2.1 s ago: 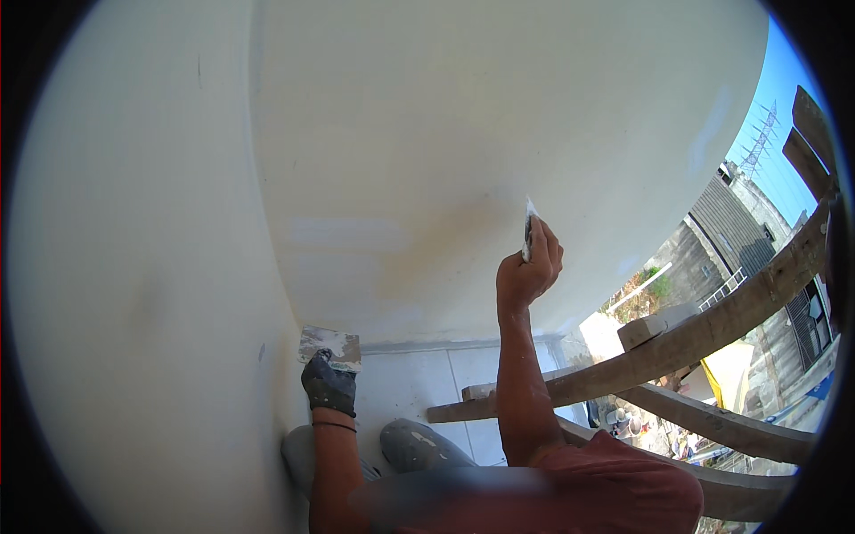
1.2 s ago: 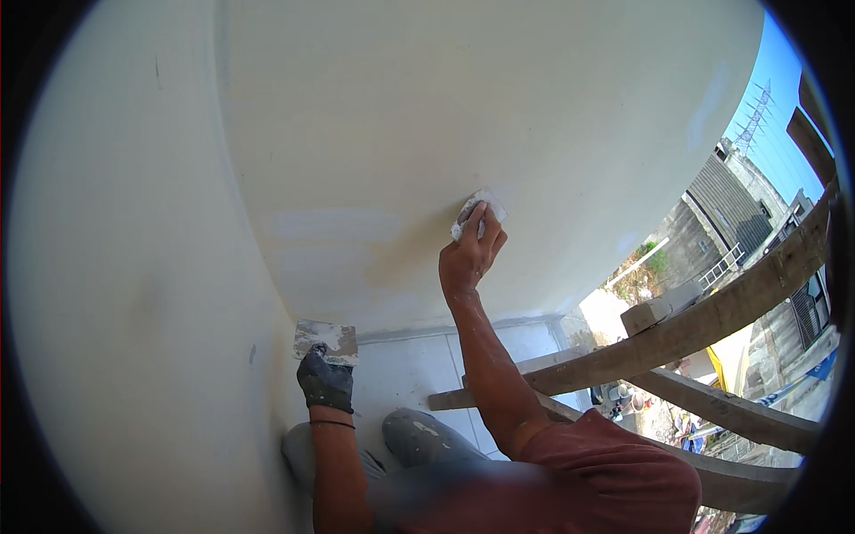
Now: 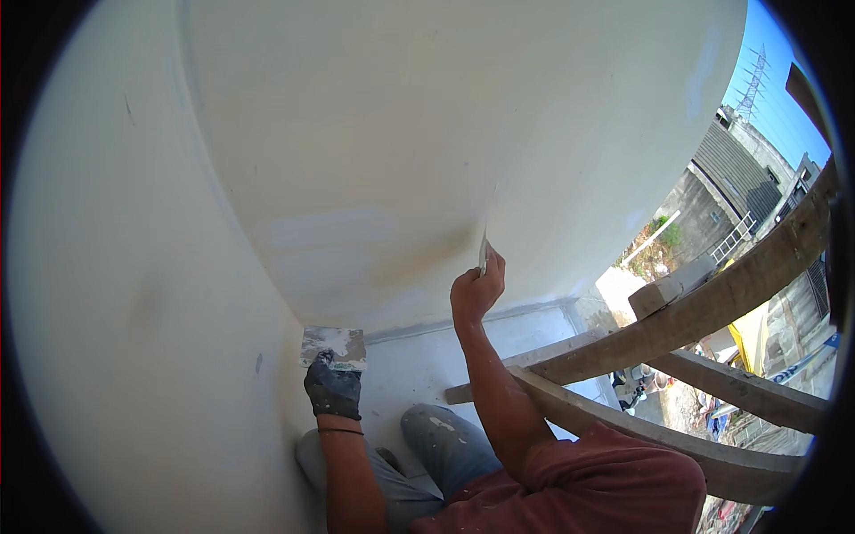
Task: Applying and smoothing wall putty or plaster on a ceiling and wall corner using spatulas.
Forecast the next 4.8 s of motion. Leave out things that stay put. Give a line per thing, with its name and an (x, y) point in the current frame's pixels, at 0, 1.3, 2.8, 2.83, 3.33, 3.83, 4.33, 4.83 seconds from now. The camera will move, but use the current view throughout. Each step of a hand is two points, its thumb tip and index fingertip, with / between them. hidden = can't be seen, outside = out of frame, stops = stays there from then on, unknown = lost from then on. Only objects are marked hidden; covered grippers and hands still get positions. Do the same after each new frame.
wide metal putty scraper with green grip: (334, 347) (337, 346) (372, 327) (372, 328) (354, 311) (414, 318) (406, 312) (404, 315)
narrower metal putty scraper with green grip: (485, 252) (480, 230) (417, 286) (413, 288) (426, 299) (451, 180) (306, 185) (289, 165)
left hand: (328, 353)/(330, 342) (327, 348)/(332, 336) (341, 340)/(354, 326) (342, 340)/(354, 325) (343, 339)/(347, 318) (406, 341)/(419, 310) (400, 336)/(406, 307) (400, 334)/(404, 311)
right hand: (476, 270)/(486, 242) (493, 229)/(492, 219) (416, 314)/(413, 281) (414, 314)/(410, 285) (430, 314)/(423, 300) (464, 179)/(451, 161) (334, 217)/(322, 208) (320, 194)/(307, 182)

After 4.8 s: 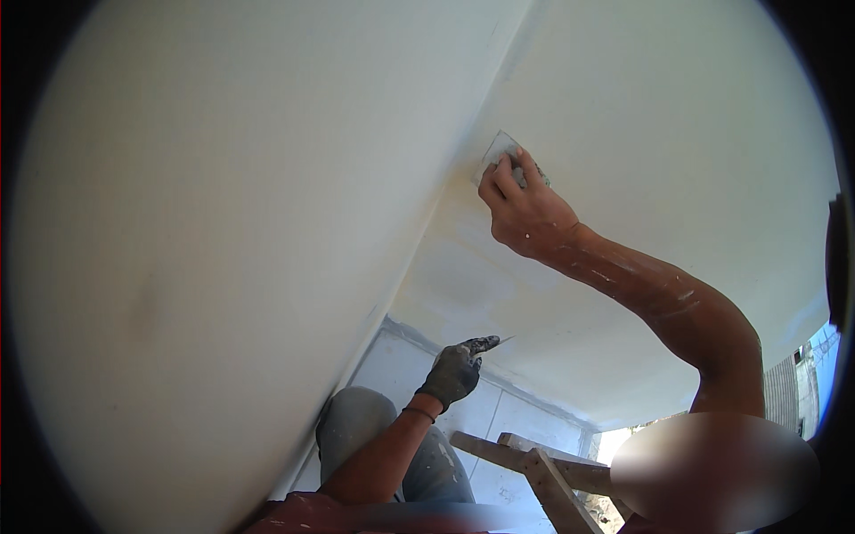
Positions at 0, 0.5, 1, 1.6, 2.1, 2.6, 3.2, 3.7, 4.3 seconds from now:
narrower metal putty scraper with green grip: (508, 163) (558, 222) (503, 183) (485, 193) (530, 209) (529, 177) (601, 241) (512, 122) (502, 104)
right hand: (516, 204)/(512, 187) (560, 258)/(556, 240) (511, 217)/(509, 204) (494, 231)/(491, 215) (521, 254)/(522, 238) (535, 220)/(533, 205) (595, 273)/(595, 255) (532, 158)/(534, 151) (511, 142)/(506, 125)

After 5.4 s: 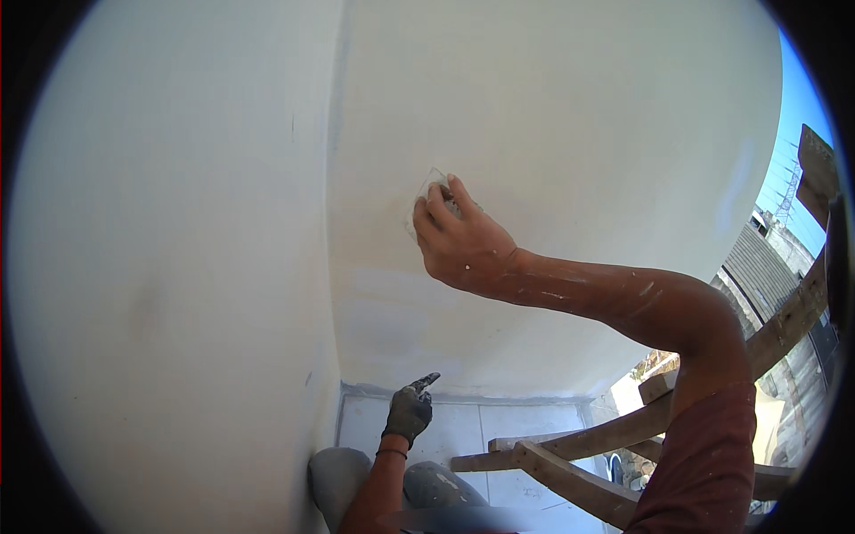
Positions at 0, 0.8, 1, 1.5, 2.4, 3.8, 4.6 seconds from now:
wide metal putty scraper with green grip: (426, 383) (424, 381) (424, 382) (427, 385) (424, 381) (392, 434) hidden
narrower metal putty scraper with green grip: (437, 202) (562, 166) (556, 102) (585, 85) (597, 166) (442, 394) hidden
left hand: (419, 394)/(428, 375) (417, 394)/(426, 379) (414, 393)/(423, 377) (419, 398)/(427, 381) (417, 392)/(424, 375) (371, 452)/(379, 436) unknown
right hand: (447, 238)/(439, 222) (552, 186)/(562, 161) (551, 127)/(562, 96) (577, 120)/(584, 108) (604, 192)/(609, 162) (451, 396)/(437, 392) (355, 416)/(335, 415)

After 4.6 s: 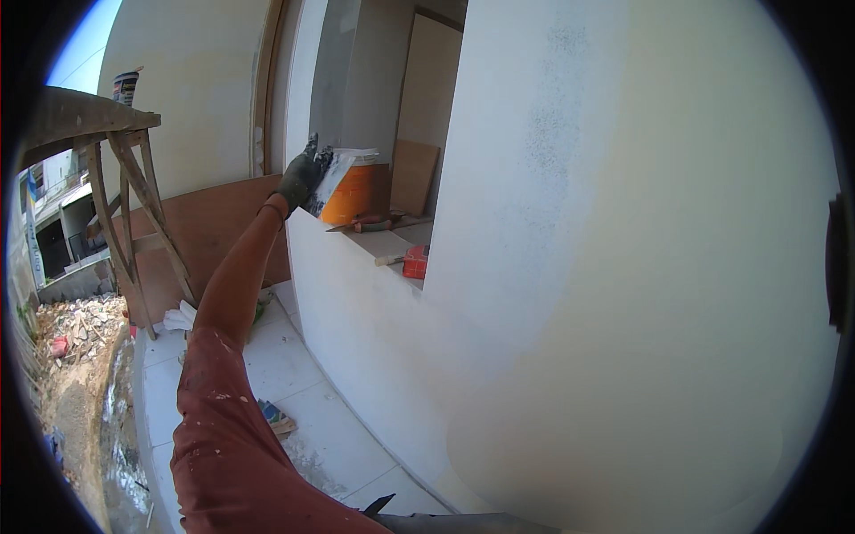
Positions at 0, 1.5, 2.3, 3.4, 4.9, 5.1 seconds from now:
wide metal putty scraper with green grip: (329, 180) hidden outside outside outside outside
orange putty bucket with white rim: (354, 190) (532, 430) outside outside stops
left hand: (337, 169)/(334, 151) (653, 391)/(648, 399) outside outside outside outside

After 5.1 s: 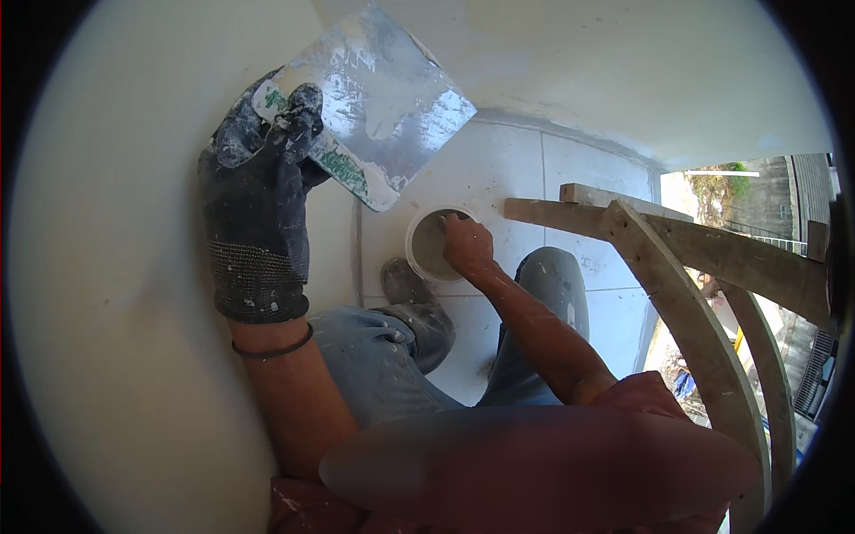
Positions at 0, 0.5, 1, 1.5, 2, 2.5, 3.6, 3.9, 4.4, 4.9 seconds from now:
wide metal putty scraper with green grip: (370, 107) (367, 112) (368, 113) (360, 113) (393, 133) (443, 117) (430, 127) (468, 147) (399, 86) (446, 62)
narrower metal putty scraper with green grip: (445, 224) (435, 232) (445, 242) (458, 256) (623, 218) (632, 148) (561, 130) (560, 109) (592, 131) (578, 139)
left hand: (295, 139)/(291, 98) (305, 150)/(317, 99) (308, 143)/(321, 94) (299, 147)/(296, 93) (310, 135)/(328, 116) (370, 145)/(396, 102) (355, 136)/(367, 102) (383, 141)/(387, 90) (333, 131)/(346, 94) (404, 130)/(380, 63)
right hand: (452, 235)/(455, 230) (447, 233)/(448, 233) (433, 240)/(433, 239) (488, 257)/(483, 242) (646, 257)/(679, 234) (647, 247)/(689, 201) (613, 112)/(589, 117) (596, 105)/(590, 113) (611, 138)/(603, 139) (633, 152)/(605, 141)

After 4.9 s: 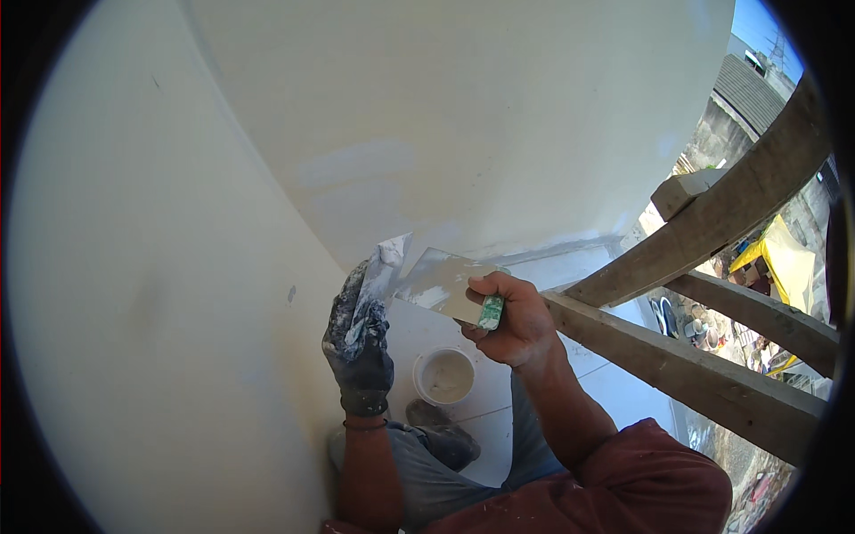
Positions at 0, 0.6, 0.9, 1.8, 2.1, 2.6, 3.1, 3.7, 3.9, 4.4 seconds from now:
wide metal putty scraper with green grip: (379, 278) (396, 303) (384, 292) (383, 290) (382, 288) (381, 287) (384, 282) stops
narrower metal putty scraper with green grip: (448, 287) (473, 248) (482, 101) outside (586, 6) outside outside outside outside outside
left hand: (370, 311)/(355, 284) (403, 317)/(409, 289) (373, 306)/(366, 279) (372, 303)/(372, 284) (367, 299)/(363, 277) (374, 303)/(365, 274) (368, 293)/(363, 271) (372, 294)/(368, 273) (376, 296)/(373, 276) (373, 288)/(366, 264)
right hand: (477, 278)/(464, 280) (498, 234)/(479, 232) (497, 100)/(488, 97) (585, 11)/outside (589, 32)/(594, 23) outside outside outside outside (342, 7)/outside

